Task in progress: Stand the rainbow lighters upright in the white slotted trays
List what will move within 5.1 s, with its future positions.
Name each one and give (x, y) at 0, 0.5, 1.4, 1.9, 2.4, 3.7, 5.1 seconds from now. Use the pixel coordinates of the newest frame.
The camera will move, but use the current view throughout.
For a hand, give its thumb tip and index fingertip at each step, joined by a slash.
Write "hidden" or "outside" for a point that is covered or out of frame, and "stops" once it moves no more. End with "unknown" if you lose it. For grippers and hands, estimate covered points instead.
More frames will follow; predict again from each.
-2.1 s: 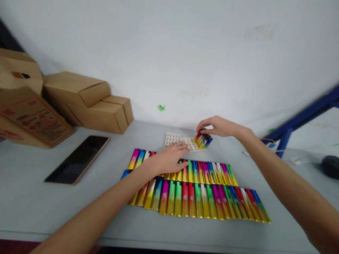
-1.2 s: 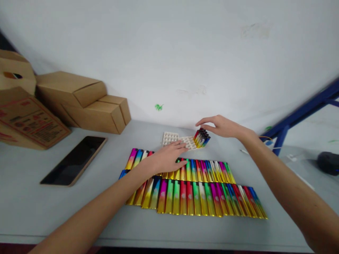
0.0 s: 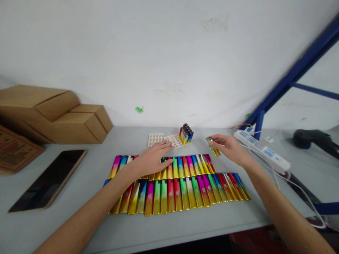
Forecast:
green and gold lighter: (213, 147) (196, 147) (201, 149) (199, 135) (175, 122) (177, 133) (179, 131)
right hand: (208, 143)/(206, 142) (194, 143)/(188, 141) (197, 142)/(202, 154) (199, 128)/(191, 131) (174, 121)/(174, 118) (179, 128)/(177, 130) (213, 156)/(212, 153)

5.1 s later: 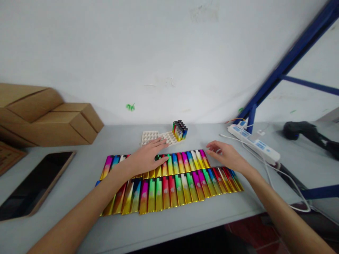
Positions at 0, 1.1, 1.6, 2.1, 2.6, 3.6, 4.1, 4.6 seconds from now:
magenta and gold lighter: (205, 159) (194, 145) (191, 153) (191, 147) (179, 126) (175, 136) stops
right hand: (207, 151)/(207, 149) (191, 133)/(194, 152) (187, 146)/(194, 160) (191, 134)/(185, 150) (176, 124)/(174, 123) (177, 134)/(172, 134) (176, 136)/(171, 135) (191, 136)/(186, 124)

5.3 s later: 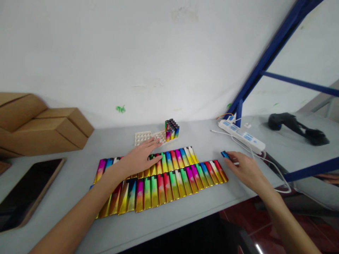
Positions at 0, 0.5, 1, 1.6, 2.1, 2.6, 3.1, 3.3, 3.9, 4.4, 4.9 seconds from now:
blue and gold lighter: (229, 158) (175, 137) (167, 136) (167, 138) (151, 124) (155, 133) (152, 132) (152, 131) (157, 133) (151, 135) hidden
right hand: (224, 158)/(223, 156) (174, 127)/(173, 141) (160, 136)/(171, 141) (160, 138)/(169, 143) (158, 120)/(158, 119) (161, 130)/(161, 129) (163, 127)/(161, 127) (163, 128)/(163, 126) (168, 128)/(163, 131) (164, 127)/(161, 130) (192, 150)/(194, 151)

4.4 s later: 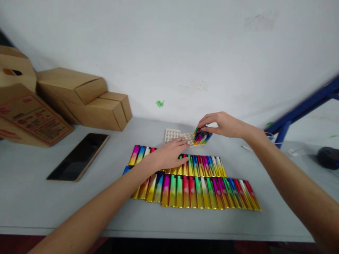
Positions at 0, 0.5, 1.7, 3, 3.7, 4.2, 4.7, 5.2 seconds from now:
silver and gold lighter: (221, 167) (221, 167) (218, 155) (205, 124) (195, 129) (196, 133) (196, 134) hidden
right hand: (203, 130)/(197, 131) (223, 160)/(224, 161) (215, 148)/(219, 162) (203, 121)/(203, 119) (199, 128)/(191, 126) (198, 129)/(195, 132) (196, 128)/(193, 131) (246, 161)/(244, 158)

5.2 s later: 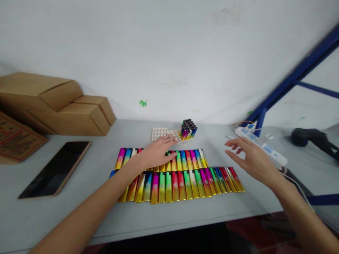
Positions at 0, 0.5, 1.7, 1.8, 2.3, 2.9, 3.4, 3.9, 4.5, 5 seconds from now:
red and gold lighter: (237, 179) (240, 172) (197, 145) (196, 144) (194, 146) (194, 147) (193, 149) (196, 129) (177, 120) (178, 128)
right hand: (227, 150)/(226, 147) (235, 170)/(234, 165) (193, 138)/(197, 151) (192, 138)/(197, 151) (190, 139)/(196, 153) (190, 139)/(195, 154) (189, 142)/(194, 155) (195, 123)/(186, 125) (180, 119)/(175, 118) (180, 125)/(175, 124)

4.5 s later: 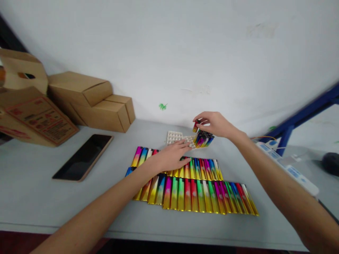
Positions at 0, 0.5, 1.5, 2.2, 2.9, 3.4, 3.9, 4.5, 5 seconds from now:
red and gold lighter: (196, 126) (195, 134) stops
silver and gold lighter: (251, 200) (251, 200) (251, 200) (258, 189) (232, 144) (224, 150) (222, 154) (227, 127) (195, 118)
right hand: (198, 126)/(193, 124) (198, 131)/(193, 130) (239, 156)/(237, 156) (248, 180)/(246, 178) (226, 133)/(215, 136) (209, 146)/(212, 153) (208, 152)/(215, 161) (216, 129)/(214, 131) (194, 117)/(195, 115)

